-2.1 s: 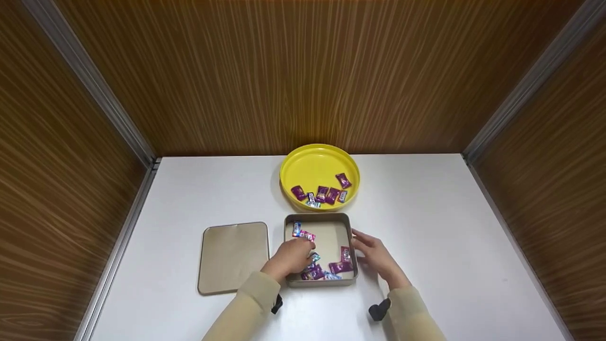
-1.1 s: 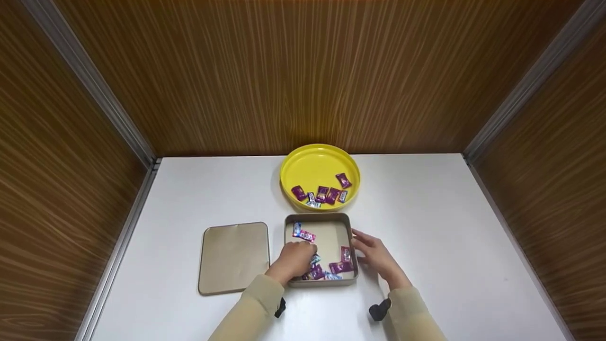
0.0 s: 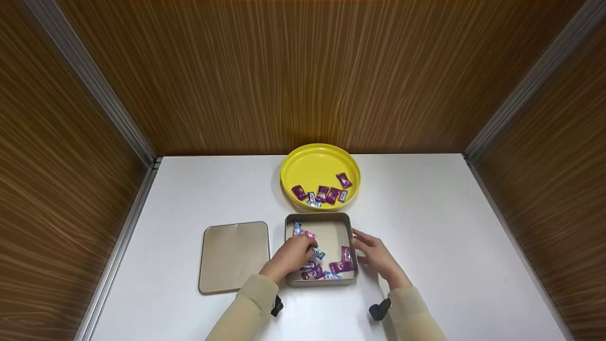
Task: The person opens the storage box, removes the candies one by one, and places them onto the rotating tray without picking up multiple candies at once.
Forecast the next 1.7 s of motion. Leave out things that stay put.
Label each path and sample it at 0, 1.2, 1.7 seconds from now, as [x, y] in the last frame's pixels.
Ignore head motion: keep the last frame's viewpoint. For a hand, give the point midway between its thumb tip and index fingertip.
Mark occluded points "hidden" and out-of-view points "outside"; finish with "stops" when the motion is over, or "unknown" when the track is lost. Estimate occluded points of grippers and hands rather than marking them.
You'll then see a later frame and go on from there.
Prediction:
light blue wrapped candy: [318, 254] [298, 201] [297, 196]
left hand: [320, 246] [298, 202] [298, 196]

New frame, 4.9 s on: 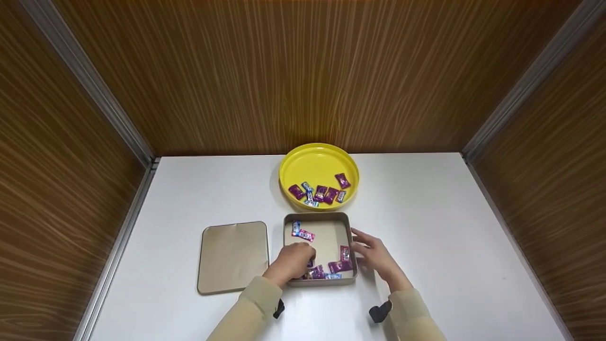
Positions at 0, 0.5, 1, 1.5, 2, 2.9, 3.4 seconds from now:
dark blue and white wrapped candy: [311, 263] [311, 262] [310, 263] [310, 262] [310, 253] [312, 231] [300, 208]
left hand: [312, 261] [311, 259] [309, 256] [311, 257] [313, 248] [315, 231] [303, 210]

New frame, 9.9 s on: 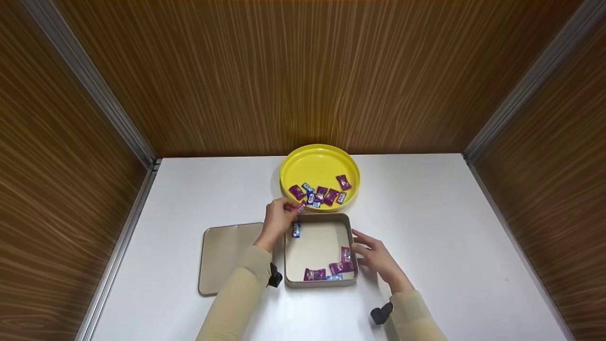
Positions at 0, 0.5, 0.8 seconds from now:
pink wrapped candy: [300, 207] [293, 197] [292, 193]
left hand: [303, 206] [295, 197] [295, 193]

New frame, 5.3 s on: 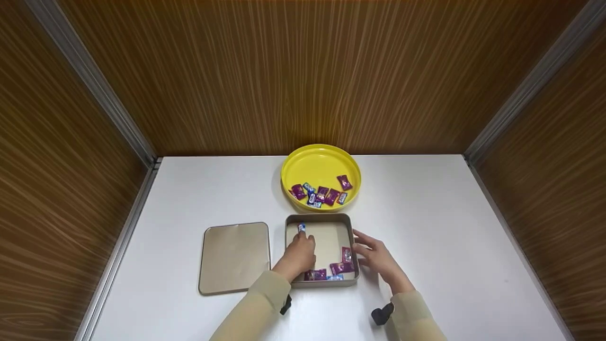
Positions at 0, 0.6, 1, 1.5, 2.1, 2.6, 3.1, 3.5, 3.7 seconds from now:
blue and white wrapped candy: [302, 228] [305, 230] hidden hidden hidden hidden [315, 242] [310, 229] [308, 223]
left hand: [316, 245] [314, 245] [312, 246] [315, 244] [316, 248] [319, 246] [323, 238] [318, 226] [316, 219]

